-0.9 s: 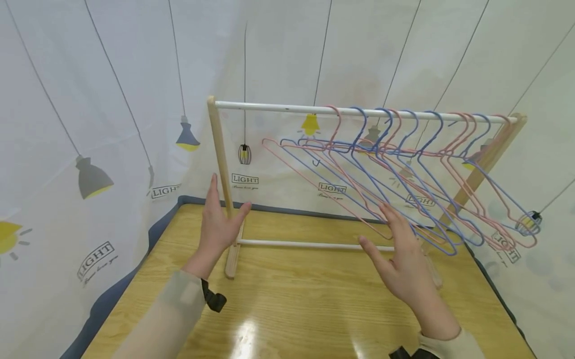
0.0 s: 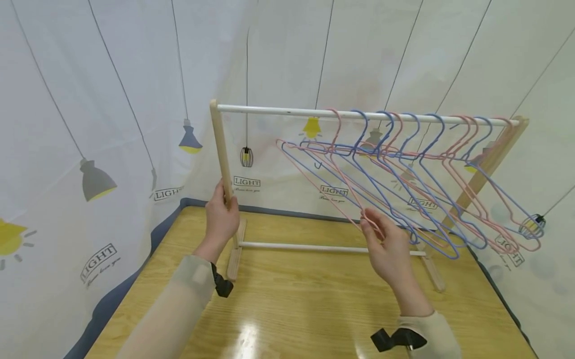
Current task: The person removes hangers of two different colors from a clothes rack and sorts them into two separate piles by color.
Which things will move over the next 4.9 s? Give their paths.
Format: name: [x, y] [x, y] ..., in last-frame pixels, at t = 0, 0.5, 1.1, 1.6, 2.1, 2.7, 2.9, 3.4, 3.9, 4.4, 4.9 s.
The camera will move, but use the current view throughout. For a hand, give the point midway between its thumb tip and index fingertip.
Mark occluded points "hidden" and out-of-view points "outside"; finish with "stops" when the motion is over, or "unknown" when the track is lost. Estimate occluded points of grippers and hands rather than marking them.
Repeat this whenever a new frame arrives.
pink wire hanger: [330, 177] [328, 177] [327, 174] [330, 171] [334, 171] [325, 190] [322, 199] [318, 223] [316, 239] [311, 255] [303, 274]
right hand: [360, 214] [358, 216] [361, 212] [367, 210] [375, 213] [371, 231] [369, 239] [367, 256] [366, 266] [360, 280] [353, 292]

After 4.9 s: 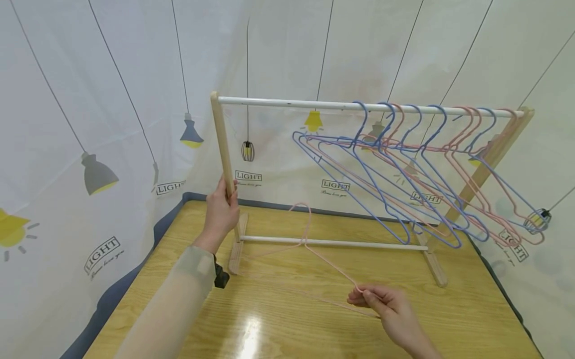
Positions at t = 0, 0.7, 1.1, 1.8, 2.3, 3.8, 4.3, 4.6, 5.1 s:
pink wire hanger: [304, 267] [298, 285] [294, 296] [290, 308] [289, 312] [288, 320] stops
right hand: [354, 286] [349, 299] [346, 304] [343, 313] [340, 317] [354, 299] [383, 264] [392, 247] [384, 226]

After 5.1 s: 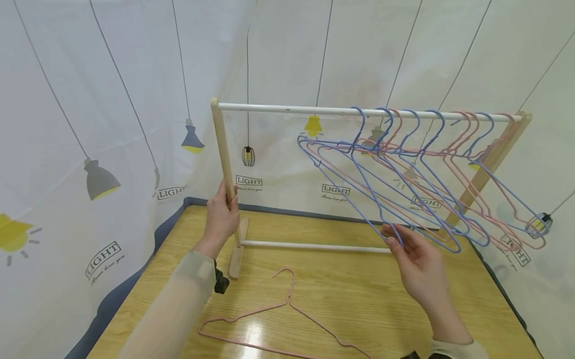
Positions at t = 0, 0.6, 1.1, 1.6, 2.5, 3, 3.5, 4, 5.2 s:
blue notched wire hanger: [350, 178] [340, 182] [348, 171] [348, 181] [361, 224] [371, 245] [380, 266] [386, 288] [388, 313]
right hand: [384, 230] [397, 218] [410, 213] [418, 219] [434, 250] [443, 266] [454, 285] [459, 302] [469, 312]

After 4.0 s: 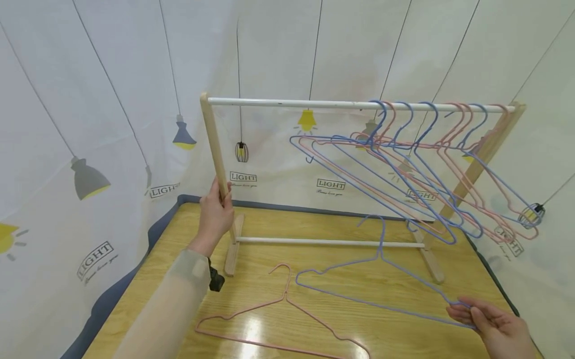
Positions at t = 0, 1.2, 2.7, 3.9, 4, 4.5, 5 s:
blue notched wire hanger: [381, 282] [383, 307] stops
right hand: [453, 294] [463, 304] [418, 227] [422, 214] [423, 213] [433, 214] [446, 227]

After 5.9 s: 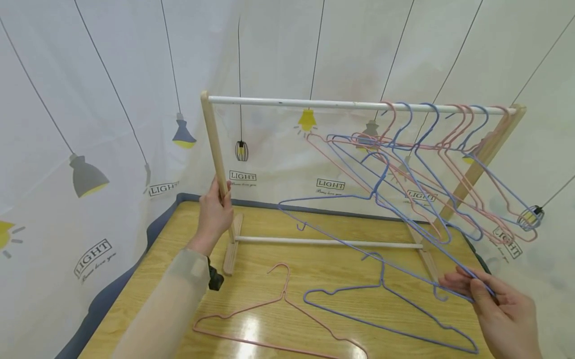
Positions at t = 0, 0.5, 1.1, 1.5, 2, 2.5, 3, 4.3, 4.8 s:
blue hanger with small hooks: [376, 228] [381, 262] [387, 283] [390, 292] [385, 299] [379, 304] stops
right hand: [454, 265] [461, 287] [470, 302] [469, 309] [458, 312] [460, 296] [436, 265] [406, 221] [415, 216]

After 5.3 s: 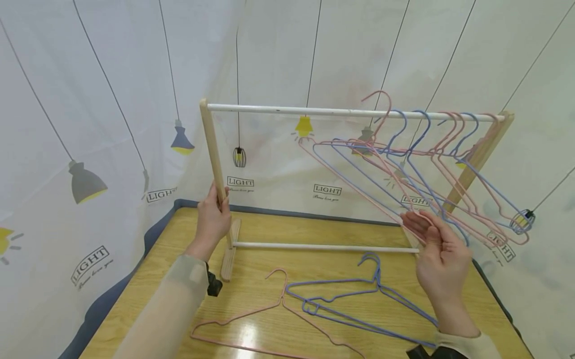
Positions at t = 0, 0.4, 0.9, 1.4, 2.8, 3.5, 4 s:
pink wire hanger: [368, 171] [370, 170] [369, 185] [362, 202] [308, 279] [283, 308] [281, 320]
right hand: [417, 213] [425, 216] [429, 228] [425, 240] [375, 297] [348, 318] [342, 321]

